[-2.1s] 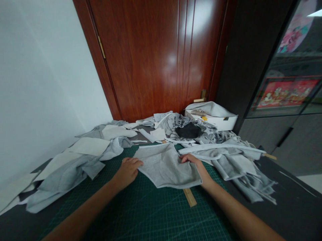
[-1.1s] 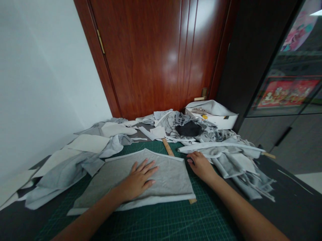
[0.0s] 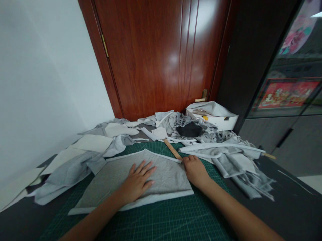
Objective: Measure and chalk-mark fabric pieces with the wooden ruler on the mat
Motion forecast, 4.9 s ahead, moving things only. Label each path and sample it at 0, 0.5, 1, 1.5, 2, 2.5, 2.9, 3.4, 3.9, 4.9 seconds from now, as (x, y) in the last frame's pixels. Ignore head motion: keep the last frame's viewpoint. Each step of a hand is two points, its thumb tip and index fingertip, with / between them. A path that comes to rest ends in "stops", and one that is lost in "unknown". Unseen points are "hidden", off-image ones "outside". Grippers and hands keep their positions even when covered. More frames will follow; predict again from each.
gray fabric piece with white edges: (138, 181) (139, 182) (149, 172) (155, 198) (155, 202) (158, 194) (154, 190) (159, 199) (159, 200) (159, 196)
wooden ruler: (178, 156) (184, 156) (168, 158) (165, 172) (156, 181) (158, 181) (153, 177) (158, 185) (158, 183) (158, 173)
pink tailor's chalk: hidden hidden hidden (197, 163) (197, 163) (196, 159) (192, 158) (170, 155) (174, 160) (174, 160)
left hand: (153, 182)/(157, 169) (153, 182)/(157, 169) (166, 173)/(166, 162) (169, 200)/(175, 190) (169, 201)/(173, 198) (166, 185)/(171, 176) (165, 182)/(168, 172) (169, 189)/(172, 177) (167, 185)/(163, 173) (155, 173)/(153, 166)
right hand: (188, 164)/(184, 163) (192, 161)/(191, 160) (180, 166)/(176, 162) (176, 179)/(171, 173) (172, 173)/(170, 171) (200, 161)/(196, 159) (193, 159)/(188, 157) (171, 157)/(165, 155) (172, 171)/(166, 170) (168, 175)/(165, 172)

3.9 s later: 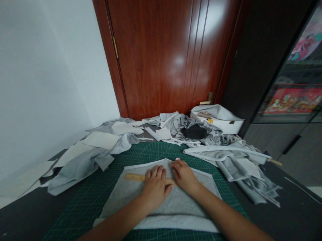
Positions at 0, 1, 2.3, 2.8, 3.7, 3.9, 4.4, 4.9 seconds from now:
wooden ruler: (164, 181) (164, 171) (161, 168) stops
left hand: (172, 183)/(168, 172) (160, 171)/(158, 164) (155, 170)/(151, 164) (154, 174)/(163, 168) stops
right hand: (176, 170)/(170, 169) (172, 173)/(170, 171) (172, 170)/(169, 167) (179, 170)/(177, 170) (191, 169)/(185, 167) stops

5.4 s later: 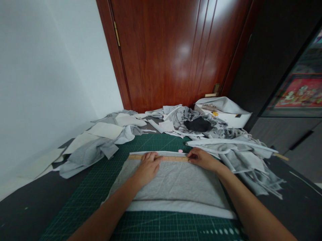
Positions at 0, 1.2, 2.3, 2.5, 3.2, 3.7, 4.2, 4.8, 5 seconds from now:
pink tailor's chalk: (181, 151) (180, 150) (143, 149) (144, 148) (138, 153) (131, 153) (131, 153) (137, 154) (140, 154)
left hand: (158, 164)/(165, 158) (160, 165)/(164, 157) (156, 168)/(159, 160) (156, 169)/(158, 161) (153, 169)/(151, 162) (153, 170)/(151, 163) (153, 170)/(151, 162) (154, 168)/(151, 161) (154, 169)/(150, 160)
right hand: (190, 160)/(188, 159) (179, 150)/(181, 150) (142, 148)/(146, 149) (142, 147)/(146, 148) (138, 153)/(140, 153) (132, 152)/(132, 152) (132, 153)/(130, 153) (138, 154)/(137, 153) (141, 154)/(140, 153)

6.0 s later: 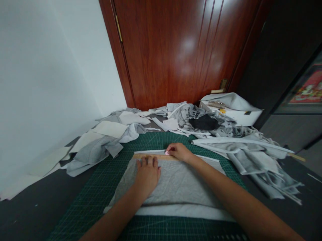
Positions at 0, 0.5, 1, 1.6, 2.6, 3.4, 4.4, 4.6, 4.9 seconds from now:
wooden ruler: (167, 157) (166, 158) (167, 156) (168, 156) (168, 157) (171, 163) (171, 164) (171, 164) (173, 166)
pink tailor's chalk: (167, 153) (182, 154) (183, 153) (197, 154) (207, 155) hidden hidden hidden hidden
left hand: (158, 168)/(156, 158) (160, 167)/(161, 157) (181, 170)/(180, 156) (180, 170)/(179, 157) (180, 169)/(179, 158) (180, 171)/(185, 166) (178, 171)/(186, 167) (177, 171)/(186, 168) (179, 174)/(189, 172)
right hand: (167, 153)/(166, 154) (183, 154)/(182, 155) (183, 153)/(182, 154) (198, 154)/(196, 157) (208, 154)/(206, 156) stops

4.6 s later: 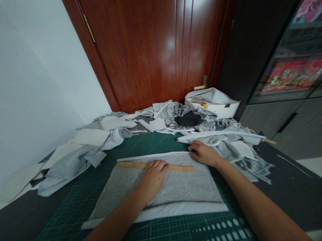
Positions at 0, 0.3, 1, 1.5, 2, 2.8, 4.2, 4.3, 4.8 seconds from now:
gray fabric piece with white edges: (158, 185) (158, 185) (157, 183) (157, 182) (156, 181) (156, 184) (158, 176) (158, 176) (154, 161)
wooden ruler: (156, 167) (157, 169) (156, 167) (156, 175) (157, 172) (164, 181) (156, 189) (155, 190) (145, 172)
pink tailor's chalk: hidden hidden hidden hidden hidden hidden (165, 163) (162, 160) (154, 148)
left hand: (162, 173)/(171, 168) (164, 176)/(174, 172) (162, 173)/(172, 170) (167, 183)/(173, 177) (162, 180)/(174, 177) (166, 188)/(171, 182) (161, 191)/(168, 188) (162, 191)/(169, 187) (154, 173)/(160, 170)
right hand: (193, 153)/(190, 153) (192, 151)/(190, 153) (188, 147)/(187, 148) (189, 147)/(187, 147) (187, 147)/(186, 147) (187, 146)/(186, 147) (170, 163)/(165, 165) (166, 166)/(161, 168) (158, 151)/(153, 152)

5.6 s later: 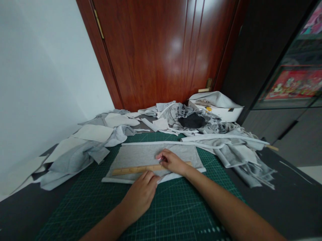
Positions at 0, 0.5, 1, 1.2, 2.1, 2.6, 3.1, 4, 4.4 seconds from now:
wooden ruler: (152, 168) (152, 171) (152, 177) (151, 177) (151, 177) (152, 178) (153, 179) (153, 181) (150, 181)
pink tailor's chalk: (159, 158) (157, 162) (157, 164) (156, 165) (168, 152) (170, 153) (176, 153) stops
left hand: (155, 185)/(162, 182) (150, 193)/(161, 187) (150, 189)/(158, 179) (150, 189)/(159, 181) (148, 191)/(162, 180) (149, 191)/(163, 181) (166, 198)/(176, 186) (167, 199)/(174, 180) (162, 200)/(170, 181)
right hand: (163, 163)/(157, 160) (163, 167)/(156, 165) (162, 173)/(155, 168) (162, 174)/(155, 169) (170, 158)/(166, 154) (175, 159)/(169, 156) (179, 156)/(174, 155) stops

